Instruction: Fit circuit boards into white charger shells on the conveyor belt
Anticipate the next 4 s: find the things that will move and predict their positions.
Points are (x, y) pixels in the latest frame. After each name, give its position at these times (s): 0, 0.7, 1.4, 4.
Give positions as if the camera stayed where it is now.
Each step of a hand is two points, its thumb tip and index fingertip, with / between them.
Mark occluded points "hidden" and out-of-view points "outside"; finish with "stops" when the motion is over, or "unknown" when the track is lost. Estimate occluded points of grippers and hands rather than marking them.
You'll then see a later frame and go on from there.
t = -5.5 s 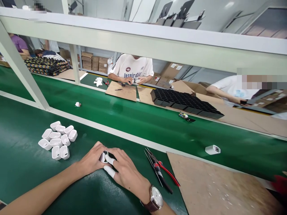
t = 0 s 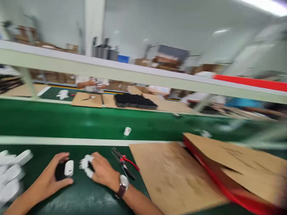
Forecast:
white charger shell: hidden (47, 180) (53, 177) (83, 132)
circuit board with white cap: (84, 164) (73, 167) (66, 176) hidden
right hand: (86, 169)/(85, 168) (83, 167)/(77, 160) (78, 178)/(70, 172) (99, 208)/outside

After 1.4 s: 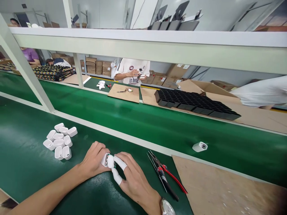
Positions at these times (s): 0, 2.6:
white charger shell: (105, 160) (135, 127)
left hand: (113, 164)/(109, 154) (90, 108)/(87, 104)
right hand: (117, 167)/(112, 158) outside

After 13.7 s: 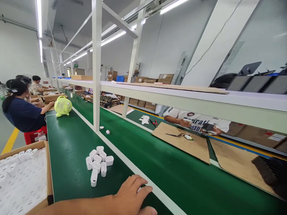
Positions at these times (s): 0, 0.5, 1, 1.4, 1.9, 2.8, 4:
white charger shell: hidden (140, 198) (140, 198) (140, 198) outside stops
circuit board with white cap: (108, 132) (112, 136) (133, 148) outside outside outside outside
circuit board with white cap: (102, 128) (118, 148) (145, 181) outside outside stops
left hand: outside/(153, 189) (115, 138)/(114, 130) (137, 155)/(135, 152) outside outside outside outside

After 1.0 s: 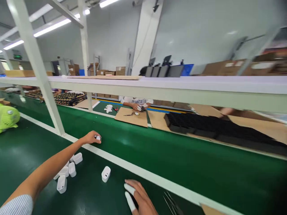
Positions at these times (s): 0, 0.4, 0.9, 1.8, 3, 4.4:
white charger shell: (106, 174) (106, 174) (113, 200) (113, 199) (109, 199) (112, 208)
circuit board with white cap: (98, 138) (131, 206) (129, 208) outside (118, 203) hidden
circuit board with white cap: (105, 162) (131, 180) (128, 179) stops
left hand: (102, 143)/(101, 140) (130, 192)/(136, 173) (114, 213)/(124, 196) (113, 209)/(118, 180) (112, 206)/(117, 181) outside/(122, 186)

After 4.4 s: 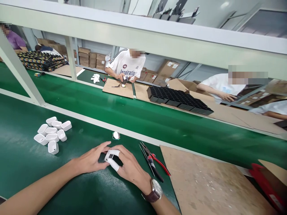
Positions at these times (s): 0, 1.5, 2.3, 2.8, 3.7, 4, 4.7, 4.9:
white charger shell: (109, 156) (134, 118) stops
white charger shell: (66, 125) (66, 125) (103, 145) (104, 146) (105, 149) (103, 151) stops
circuit board with white cap: (116, 136) (116, 136) (115, 146) (117, 148) (114, 149) (112, 151) (109, 153) (108, 153)
left hand: (106, 163)/(112, 141) (85, 112)/(82, 110) (110, 148)/(107, 148) (102, 152)/(106, 135) (105, 154)/(111, 145) (106, 153)/(107, 147) (103, 147)/(102, 146) (102, 148)/(102, 146)
right hand: (110, 160)/(106, 155) (120, 147)/(115, 139) (117, 152)/(113, 144) (120, 151)/(117, 143) (116, 152)/(115, 144) (115, 154)/(114, 146) (114, 159)/(111, 151) (114, 158)/(110, 151)

